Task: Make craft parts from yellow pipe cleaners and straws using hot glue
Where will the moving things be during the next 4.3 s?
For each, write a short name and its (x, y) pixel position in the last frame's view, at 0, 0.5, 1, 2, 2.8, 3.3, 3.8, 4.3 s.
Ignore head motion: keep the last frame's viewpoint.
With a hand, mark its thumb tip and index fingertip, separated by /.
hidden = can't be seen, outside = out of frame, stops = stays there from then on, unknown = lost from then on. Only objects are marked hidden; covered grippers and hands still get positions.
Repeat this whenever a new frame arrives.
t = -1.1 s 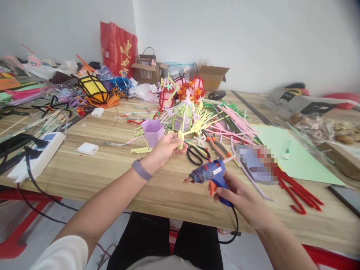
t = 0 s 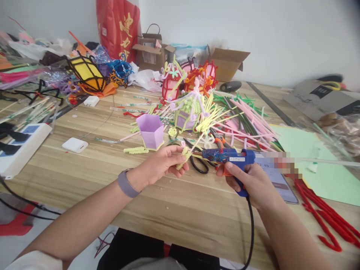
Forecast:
right hand: (224, 162)/(218, 171) (223, 161)/(218, 171) (222, 163)/(217, 174) (222, 162)/(222, 177) (221, 162)/(225, 180) (221, 163)/(227, 181) (220, 163)/(230, 181) (220, 163)/(230, 182)

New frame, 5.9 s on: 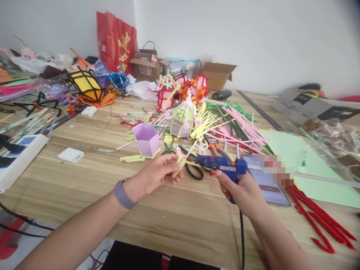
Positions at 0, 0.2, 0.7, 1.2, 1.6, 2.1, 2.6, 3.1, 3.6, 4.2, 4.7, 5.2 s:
blue hot glue gun: (224, 164) (224, 164) (224, 164) (223, 167) (215, 180) (189, 201) stops
yellow pipe cleaner and straw craft piece: (179, 164) (180, 163) (180, 163) (179, 163) (170, 150) (173, 156) (174, 156) (173, 156) (178, 162) (188, 178) (182, 164) (180, 161)
left hand: (185, 165)/(183, 163) (185, 165)/(183, 163) (186, 165)/(183, 163) (186, 165)/(182, 163) (173, 153)/(170, 151) (180, 158)/(178, 159) (182, 159)/(179, 162) (180, 157)/(179, 165) (175, 165)/(180, 170) (178, 174)/(192, 179) (177, 165)/(184, 169) (173, 162)/(180, 162)
right hand: (212, 169)/(223, 183) (212, 169)/(223, 183) (212, 169)/(222, 184) (211, 171)/(214, 175) (212, 188)/(212, 194) (191, 197)/(201, 203) (190, 158)/(189, 153) (190, 165)/(186, 164) (191, 167)/(188, 166) (194, 168)/(194, 172) (190, 167)/(192, 174) (188, 170)/(185, 174)

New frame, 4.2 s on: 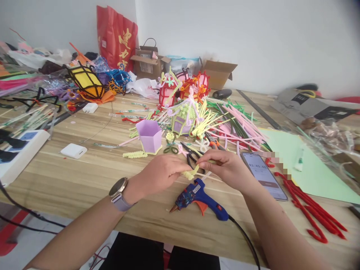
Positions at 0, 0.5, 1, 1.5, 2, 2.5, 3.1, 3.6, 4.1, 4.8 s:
yellow pipe cleaner and straw craft piece: (192, 173) (186, 159) (184, 157) (188, 166) (190, 165) (178, 148) (186, 156) (190, 154) (193, 160) (191, 157)
left hand: (181, 169)/(195, 174) (181, 160)/(188, 164) (176, 158)/(183, 157) (177, 164)/(188, 165) (188, 166)/(188, 175) (183, 144)/(185, 153) (196, 151)/(196, 157) (198, 158)/(198, 166) (202, 165)/(197, 177) (194, 160)/(190, 169)
right hand: (198, 163)/(197, 167) (194, 162)/(195, 169) (191, 165)/(189, 169) (198, 160)/(195, 164) (200, 165)/(200, 174) (193, 163)/(194, 150) (188, 166)/(191, 153) (188, 166)/(190, 157) (200, 183)/(187, 159) (199, 157)/(198, 163)

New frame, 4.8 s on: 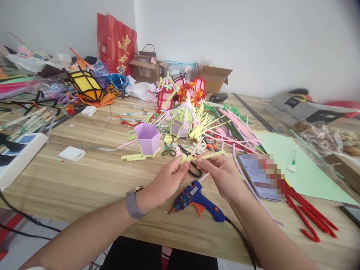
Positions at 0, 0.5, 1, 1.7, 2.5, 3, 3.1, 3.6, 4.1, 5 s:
yellow pipe cleaner and straw craft piece: (188, 159) (187, 158) (175, 148) (171, 151) (173, 156) (174, 156) (174, 157) (178, 163) stops
black scissors: (193, 167) (193, 167) (193, 167) (208, 160) (222, 158) (206, 160) (203, 161) (195, 166) stops
left hand: (191, 162)/(187, 171) (187, 161)/(186, 169) (180, 151)/(180, 156) (175, 149)/(174, 152) (177, 151)/(177, 151) (181, 152)/(177, 149) (181, 152)/(177, 149) (186, 158)/(181, 155) (189, 159)/(182, 156) (188, 158)/(178, 156)
right hand: (195, 159)/(194, 165) (191, 161)/(189, 164) (205, 158)/(204, 161) (200, 167)/(199, 146) (220, 153)/(202, 154) unknown

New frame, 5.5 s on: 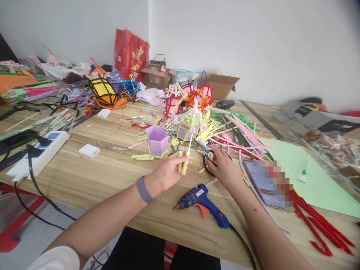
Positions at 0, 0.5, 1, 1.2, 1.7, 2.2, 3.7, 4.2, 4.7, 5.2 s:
yellow pipe cleaner and straw craft piece: (184, 163) (190, 163) (194, 167) (195, 166) (193, 164) (194, 164) (191, 163) (185, 165) (188, 165) (178, 146)
left hand: (193, 157)/(190, 154) (200, 165)/(197, 165) (203, 171)/(199, 172) (203, 170)/(198, 172) (203, 168)/(193, 172) (204, 169)/(195, 171) (200, 165)/(195, 170) (191, 152)/(192, 160) (195, 157)/(199, 167) (185, 146)/(183, 157)
right hand: (208, 158)/(208, 146) (201, 160)/(197, 160) (198, 167)/(200, 169) (197, 167)/(200, 170) (196, 166)/(197, 169) (197, 167)/(198, 169) (195, 164)/(194, 166) (182, 178)/(191, 149) (186, 179)/(190, 155) (230, 148)/(222, 145)

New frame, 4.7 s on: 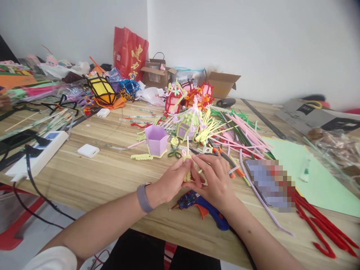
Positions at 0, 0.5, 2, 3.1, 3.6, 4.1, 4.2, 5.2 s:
yellow pipe cleaner and straw craft piece: (187, 165) (177, 146) (186, 165) (183, 154) (183, 154) (182, 151) (192, 145) (195, 134)
orange-handled pliers: (226, 159) (226, 159) (226, 159) (225, 154) (252, 144) (220, 146) (221, 145) (233, 143)
left hand: (194, 158)/(198, 168) (185, 146)/(182, 157) (191, 152)/(195, 159) (188, 154)/(187, 168) (188, 153)/(187, 168) (195, 153)/(192, 157) (205, 151)/(203, 148) (206, 136)/(198, 139)
right hand: (186, 179)/(190, 156) (231, 148)/(222, 145) (184, 176)/(189, 153) (218, 156)/(223, 158) (247, 139)/(242, 147) (219, 152)/(213, 145) (218, 153)/(213, 144) (224, 154)/(224, 140)

